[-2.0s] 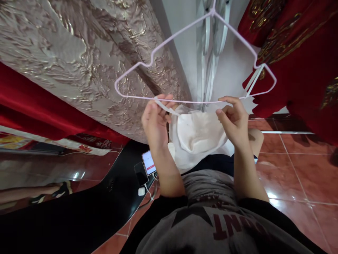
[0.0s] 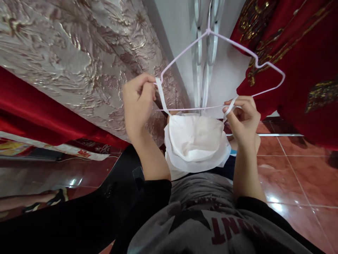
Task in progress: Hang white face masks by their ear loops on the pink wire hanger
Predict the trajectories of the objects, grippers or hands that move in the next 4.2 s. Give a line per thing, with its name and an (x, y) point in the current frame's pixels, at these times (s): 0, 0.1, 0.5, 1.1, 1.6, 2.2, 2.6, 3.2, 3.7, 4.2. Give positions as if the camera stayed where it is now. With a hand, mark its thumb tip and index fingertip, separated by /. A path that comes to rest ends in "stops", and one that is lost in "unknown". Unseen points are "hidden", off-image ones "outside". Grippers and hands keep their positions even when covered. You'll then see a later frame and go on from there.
pink wire hanger: (209, 74) (209, 74) (208, 73) (205, 75) (204, 75) (205, 74) (202, 74) (203, 76) (202, 73) (207, 75)
white fabric mask with loops: (196, 140) (198, 141) (198, 137) (204, 136) (197, 137) (195, 135) (198, 139) (202, 133) (200, 142) (189, 141)
left hand: (152, 82)/(159, 89) (149, 83)/(157, 94) (161, 99)/(166, 103) (156, 97)/(161, 107) (159, 100)/(167, 105) (116, 97)/(127, 85) (156, 99)/(167, 105) (157, 97)/(165, 107) (162, 103)/(166, 104) (136, 102)/(126, 95)
right hand: (223, 109)/(224, 106) (223, 109)/(225, 107) (222, 111)/(226, 103) (242, 86)/(251, 74) (207, 115)/(206, 103) (210, 115)/(207, 104) (217, 112)/(219, 97) (265, 64)/(270, 53) (215, 109)/(216, 102) (224, 105)/(226, 98)

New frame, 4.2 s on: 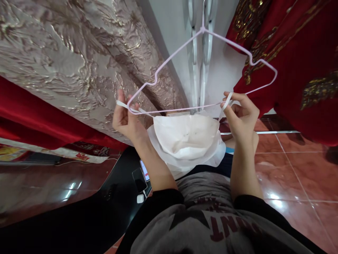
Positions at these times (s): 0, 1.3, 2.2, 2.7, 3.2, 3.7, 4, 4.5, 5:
white fabric mask with loops: (187, 141) (201, 137) (196, 138) (192, 138) (200, 137) (200, 135) (212, 132) (208, 135) (194, 141)
left hand: (132, 103)/(122, 97) (159, 99)/(163, 103) (165, 108)/(167, 105) (99, 100)/(127, 86) (158, 102)/(164, 104) (156, 100)/(163, 104) (157, 100)/(163, 104) (158, 102)/(165, 103) (145, 110)/(150, 104)
right hand: (221, 104)/(223, 97) (249, 100)/(256, 90) (202, 118)/(200, 105) (206, 116)/(203, 105) (222, 110)/(225, 97) (250, 75)/(245, 63) (258, 85)/(277, 65) (271, 101)/(304, 77) (207, 120)/(206, 105)

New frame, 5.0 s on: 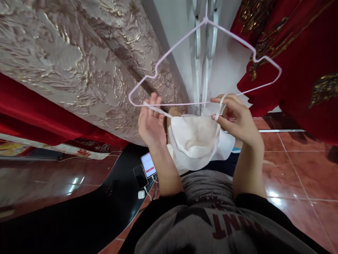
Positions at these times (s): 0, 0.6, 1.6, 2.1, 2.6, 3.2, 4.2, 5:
pink wire hanger: (206, 68) (213, 69) (211, 67) (207, 67) (208, 64) (208, 68) (199, 65) (203, 68)
white fabric mask with loops: (195, 140) (194, 138) (217, 129) (210, 128) (200, 134) (197, 136) (201, 136) (208, 131)
left hand: (145, 107)/(150, 101) (156, 83)/(164, 84) (147, 96)/(163, 107) (145, 95)/(160, 108) (152, 96)/(164, 108) (157, 99)/(165, 105) (148, 96)/(160, 101) (148, 92)/(156, 103)
right hand: (210, 117)/(209, 103) (210, 117)/(215, 103) (274, 76)/(289, 59) (258, 68)/(257, 71) (223, 98)/(219, 86) (209, 111)/(209, 100) (243, 105)/(250, 95) (279, 76)/(322, 54)

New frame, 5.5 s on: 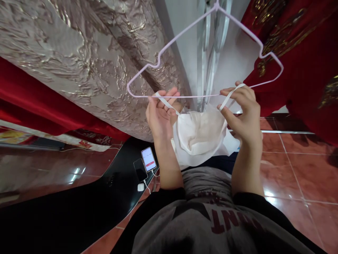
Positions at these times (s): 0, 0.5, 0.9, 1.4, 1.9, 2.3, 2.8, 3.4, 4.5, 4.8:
pink wire hanger: (210, 58) (213, 60) (215, 60) (216, 60) (214, 63) (213, 64) (216, 62) (207, 61) (202, 63) (211, 64)
white fabric mask with loops: (201, 134) (190, 132) (199, 135) (204, 134) (208, 131) (201, 134) (201, 133) (193, 135) (206, 129) (218, 134)
left hand: (146, 91)/(165, 94) (130, 95)/(128, 77) (148, 62)/(153, 79) (154, 90)/(166, 98) (145, 86)/(159, 99) (148, 86)/(161, 100) (165, 103)/(172, 109) (158, 94)/(164, 93) (171, 89)/(175, 99) (175, 87)/(179, 99)
right hand: (215, 108)/(218, 96) (221, 105)/(221, 94) (218, 106)/(218, 100) (232, 103)/(234, 90) (255, 69)/(265, 61) (220, 105)/(221, 88) (213, 106)/(213, 97) (206, 112)/(204, 99) (257, 73)/(291, 32) (291, 87)/(290, 80)

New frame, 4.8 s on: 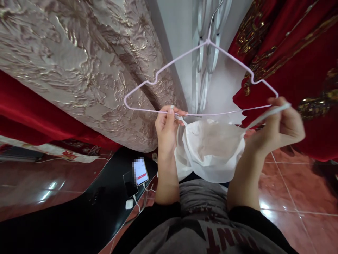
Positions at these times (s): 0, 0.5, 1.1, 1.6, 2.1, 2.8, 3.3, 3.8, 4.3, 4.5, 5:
pink wire hanger: (205, 85) (210, 84) (211, 82) (210, 85) (205, 83) (205, 83) (208, 83) (206, 83) (198, 82) (197, 82) (201, 84)
white fabric mask with loops: (212, 147) (190, 147) (188, 144) (192, 144) (204, 143) (196, 144) (198, 146) (192, 146) (197, 146) (200, 146) (206, 138)
left hand: (172, 102)/(176, 112) (139, 116)/(137, 110) (158, 88)/(159, 88) (153, 100)/(152, 105) (155, 100)/(160, 110) (158, 101)/(161, 111) (159, 116)/(169, 120) (122, 107)/(123, 95) (165, 105)/(171, 109) (165, 103)/(171, 113) (168, 106)/(172, 115)
right hand: (272, 108)/(270, 101) (215, 114)/(214, 113) (209, 119)/(213, 115) (207, 121)/(210, 115) (269, 108)/(277, 105) (217, 119)/(221, 105) (214, 117)/(216, 114) (211, 120)/(213, 116) (211, 121)/(216, 106) (235, 113)/(241, 104) (274, 85)/(311, 64)

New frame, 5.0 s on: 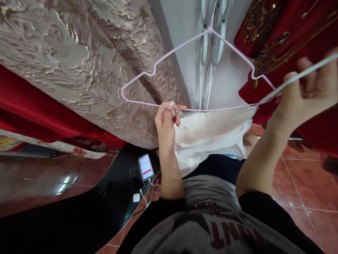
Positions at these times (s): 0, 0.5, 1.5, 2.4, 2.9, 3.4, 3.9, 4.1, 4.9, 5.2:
pink wire hanger: (206, 76) (205, 76) (218, 75) (213, 75) (210, 76) (213, 76) (206, 74) (208, 73) (211, 76) (212, 75)
white fabric mask with loops: (211, 134) (203, 143) (204, 143) (212, 138) (198, 141) (207, 145) (201, 141) (209, 140) (221, 135) (202, 144)
left hand: (171, 101)/(176, 110) (173, 102)/(175, 107) (150, 90)/(155, 94) (163, 96)/(165, 106) (166, 98)/(166, 106) (137, 106)/(164, 105) (168, 101)/(170, 105) (170, 94)/(174, 107) (168, 93)/(171, 104) (172, 95)/(175, 105)
right hand: (287, 74)/(334, 47) (217, 113)/(215, 111) (227, 111)/(232, 100) (267, 78)/(271, 71) (211, 119)/(209, 105) (218, 115)/(215, 107) (213, 120)/(211, 106) (241, 109)/(249, 92) (246, 77)/(248, 59) (216, 113)/(219, 97)

